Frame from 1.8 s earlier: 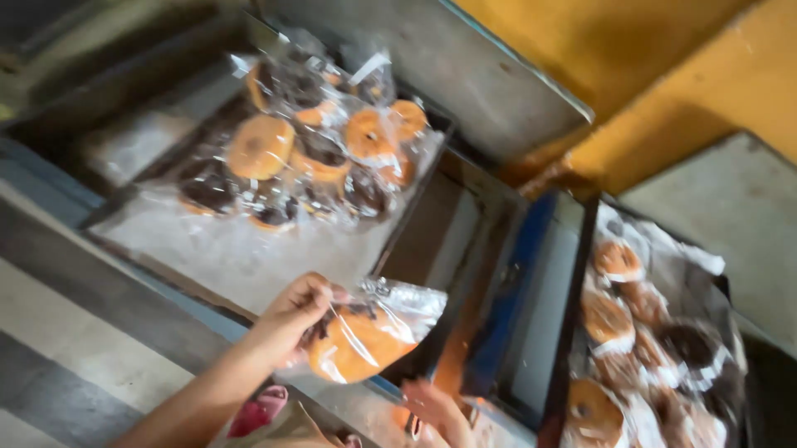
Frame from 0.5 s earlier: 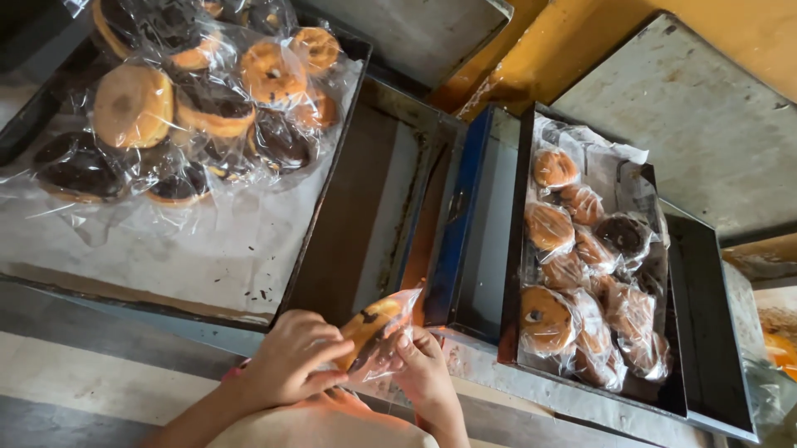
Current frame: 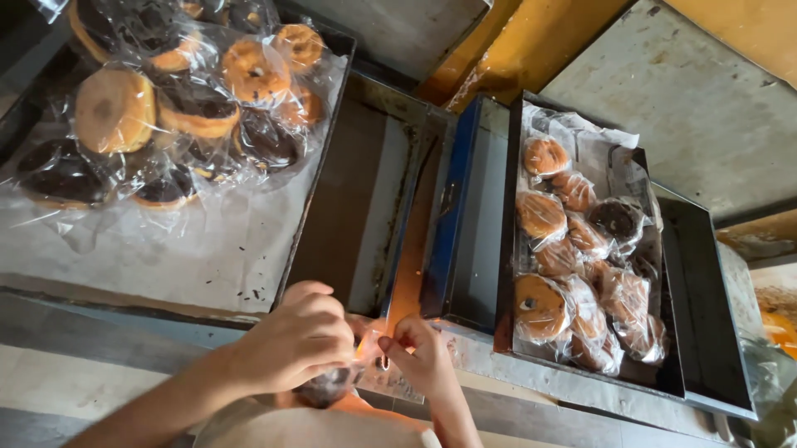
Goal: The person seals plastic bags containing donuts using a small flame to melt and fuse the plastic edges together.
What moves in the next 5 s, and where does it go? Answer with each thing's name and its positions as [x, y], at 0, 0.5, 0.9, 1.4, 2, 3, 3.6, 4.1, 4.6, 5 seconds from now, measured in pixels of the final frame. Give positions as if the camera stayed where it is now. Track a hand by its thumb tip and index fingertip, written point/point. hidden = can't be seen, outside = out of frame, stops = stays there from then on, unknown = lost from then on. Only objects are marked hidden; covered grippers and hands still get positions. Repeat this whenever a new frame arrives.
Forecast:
bagged chocolate-topped donut: [331, 373] [346, 377] [362, 338] [351, 383] [359, 387] [391, 395] [395, 388] [400, 387] [402, 392] [392, 359]
left hand: [345, 362]/[346, 354] [342, 401]/[341, 396] [323, 368]/[311, 369] [320, 399]/[326, 393] [360, 394]/[367, 385] [399, 387]/[402, 383] [398, 367]/[392, 369] [399, 360]/[394, 366] [403, 363]/[400, 367] [390, 347]/[389, 342]
right hand: [386, 341]/[393, 346] [412, 372]/[410, 356] [422, 378]/[435, 370] [378, 411]/[410, 408] [367, 390]/[371, 377] [404, 382]/[412, 382] [417, 378]/[417, 368] [415, 366]/[404, 368] [420, 371]/[409, 372] [402, 357]/[397, 363]

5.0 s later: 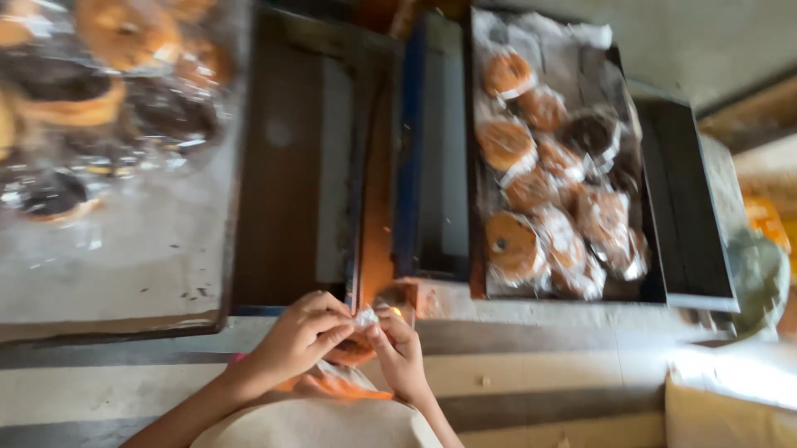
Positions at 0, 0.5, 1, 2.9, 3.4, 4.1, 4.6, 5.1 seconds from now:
bagged chocolate-topped donut: [351, 345] [292, 307] [283, 308] [546, 157] stops
bagged dark chocolate-glazed donut: outside outside outside outside outside [246, 317] [365, 347] [362, 358]
left hand: [349, 331]/[349, 324] [276, 340]/[269, 336] [273, 343]/[265, 344] [32, 235]/outside outside [253, 257]/[248, 248] [358, 325]/[345, 255] [368, 334]/[357, 312]
right hand: [372, 330]/[368, 336] [291, 340]/[303, 331] [284, 313]/[294, 306] unknown

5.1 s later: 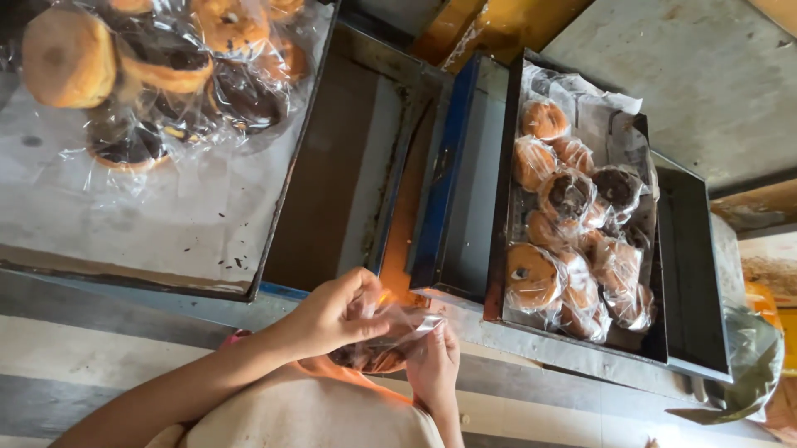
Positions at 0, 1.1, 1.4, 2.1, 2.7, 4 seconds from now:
bagged dark chocolate-glazed donut: [377, 345] [347, 344] [353, 362] [373, 371] [376, 367] [332, 307]
left hand: [384, 326]/[375, 304] [377, 318]/[377, 304] [369, 326]/[371, 315] [386, 350]/[387, 352] [389, 336]/[389, 343] [332, 322]/[333, 315]
right hand: [440, 326]/[421, 320] [366, 349]/[368, 343] [371, 353]/[371, 345] [407, 357]/[403, 346] [403, 339]/[393, 341] [344, 321]/[351, 317]

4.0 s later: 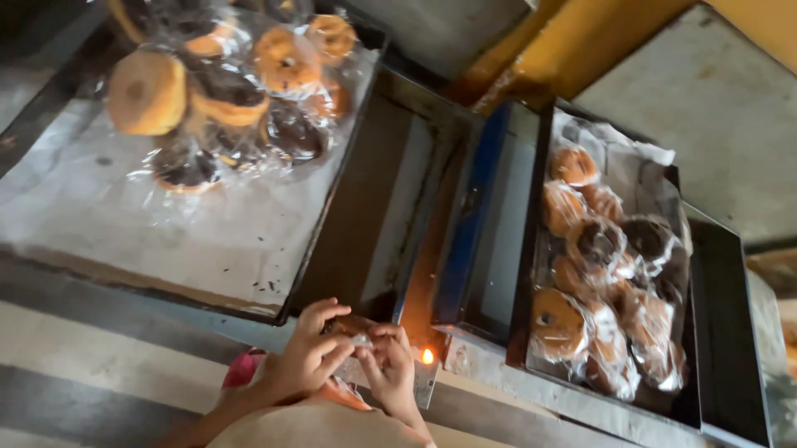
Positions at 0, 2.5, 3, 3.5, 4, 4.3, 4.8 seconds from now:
bagged dark chocolate-glazed donut: [351, 333] hidden [633, 254] stops
bagged large golden donut: [147, 91] [249, 247] [380, 340] [398, 353] [390, 364] [375, 373] [398, 392]
left hand: [350, 349]/[352, 342] [264, 185]/[274, 192] [370, 305]/[386, 270] [379, 340]/[376, 335] [393, 365]/[400, 359] [382, 349]/[382, 353] [394, 384]/[397, 372]

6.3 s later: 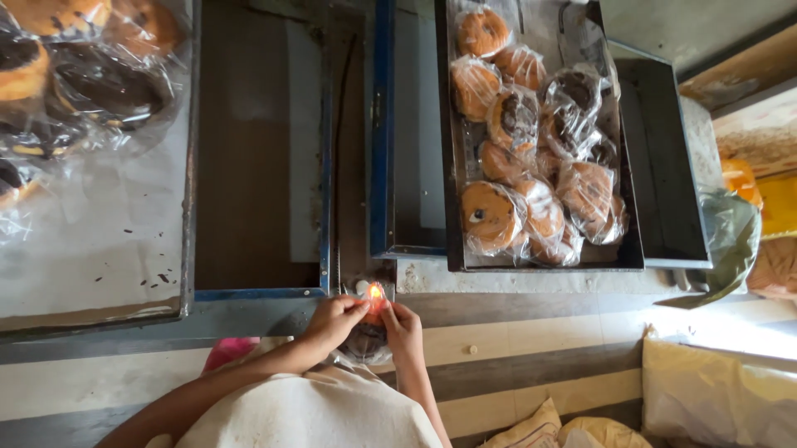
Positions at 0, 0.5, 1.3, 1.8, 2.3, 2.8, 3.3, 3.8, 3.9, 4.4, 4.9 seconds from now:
bagged large golden donut: [365, 340] [272, 309] [222, 292] [373, 206] [480, 146] stops
bagged chocolate donut with golden side: [17, 67] [17, 67] [17, 67] [17, 67] [17, 67] [87, 149] [310, 329] [326, 329] [321, 328] [321, 352] [316, 354]
left hand: [366, 305]/[369, 307] [304, 302]/[299, 291] [264, 316]/[254, 321] [246, 312]/[236, 282] [76, 146]/[35, 107] [39, 139]/[61, 136] [294, 346]/[280, 342] [277, 378]/[270, 370] [275, 368]/[266, 360] [290, 378]/[307, 372] [299, 367]/[312, 356]
right hand: [384, 304]/[374, 307] [322, 290]/[321, 283] [305, 275]/[308, 258] unknown

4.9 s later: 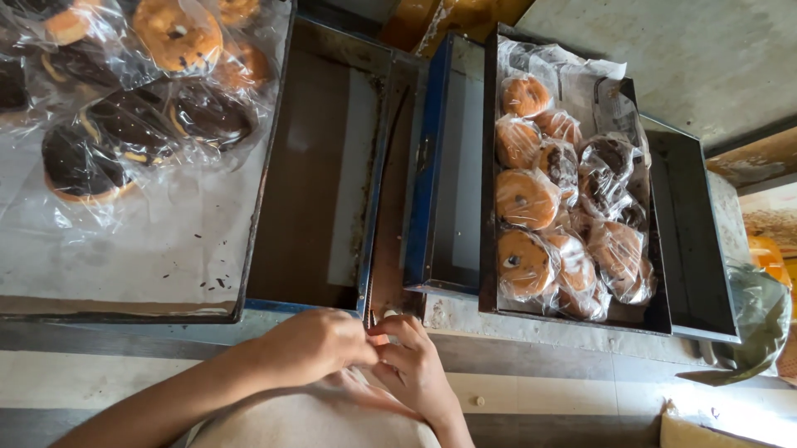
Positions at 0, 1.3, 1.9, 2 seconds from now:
bagged chocolate donut with golden side: [361, 367] [383, 372] stops
left hand: [357, 372]/[368, 364] [382, 359]/[382, 355] [386, 329]/[385, 336] [384, 329]/[381, 337]
right hand: [369, 364]/[375, 353] [419, 344]/[422, 340] [399, 331]/[394, 335] [398, 331]/[392, 335]

